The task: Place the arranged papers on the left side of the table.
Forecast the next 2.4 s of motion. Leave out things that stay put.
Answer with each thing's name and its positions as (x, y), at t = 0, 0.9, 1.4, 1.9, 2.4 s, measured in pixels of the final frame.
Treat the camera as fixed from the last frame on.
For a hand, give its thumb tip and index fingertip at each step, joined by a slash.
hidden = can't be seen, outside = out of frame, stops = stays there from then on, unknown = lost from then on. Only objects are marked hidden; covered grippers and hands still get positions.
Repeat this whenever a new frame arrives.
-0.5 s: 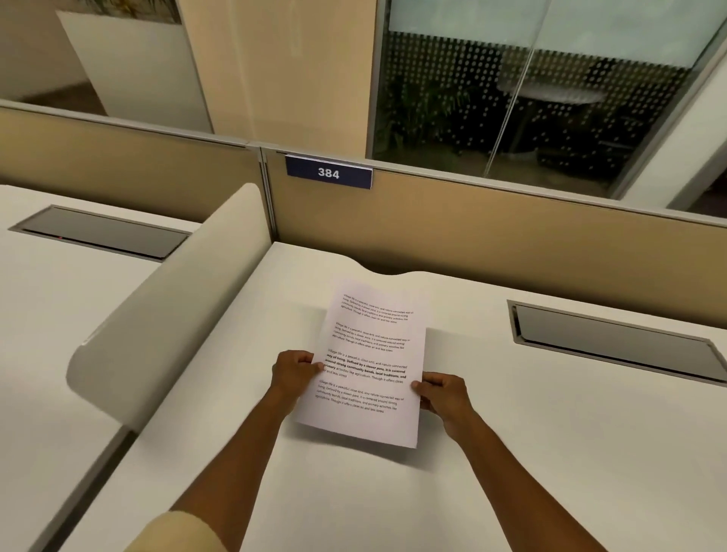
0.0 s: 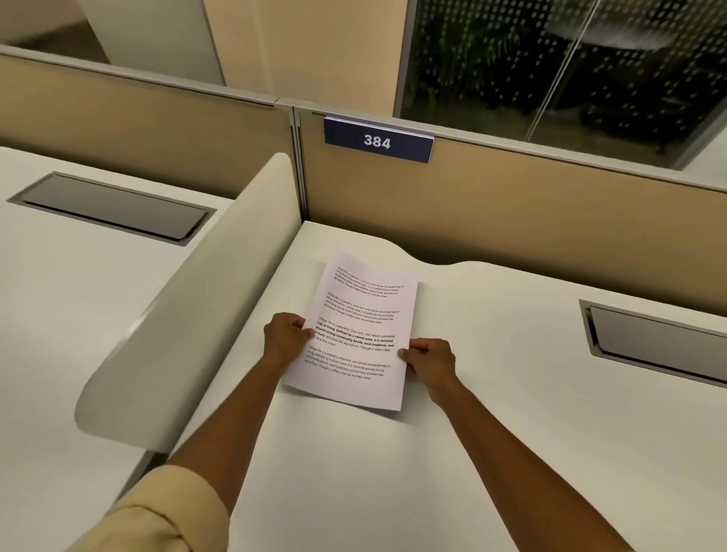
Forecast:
stack of printed white papers: (356, 330) (327, 278) stops
left hand: (312, 333)/(307, 340) (274, 284)/(284, 286) (277, 282)/(282, 282) (274, 282)/(279, 281) (293, 266)/(283, 257)
right hand: (399, 355)/(398, 347) (357, 297)/(367, 302) (352, 291)/(366, 294) (354, 291)/(366, 293) (393, 291)/(408, 286)

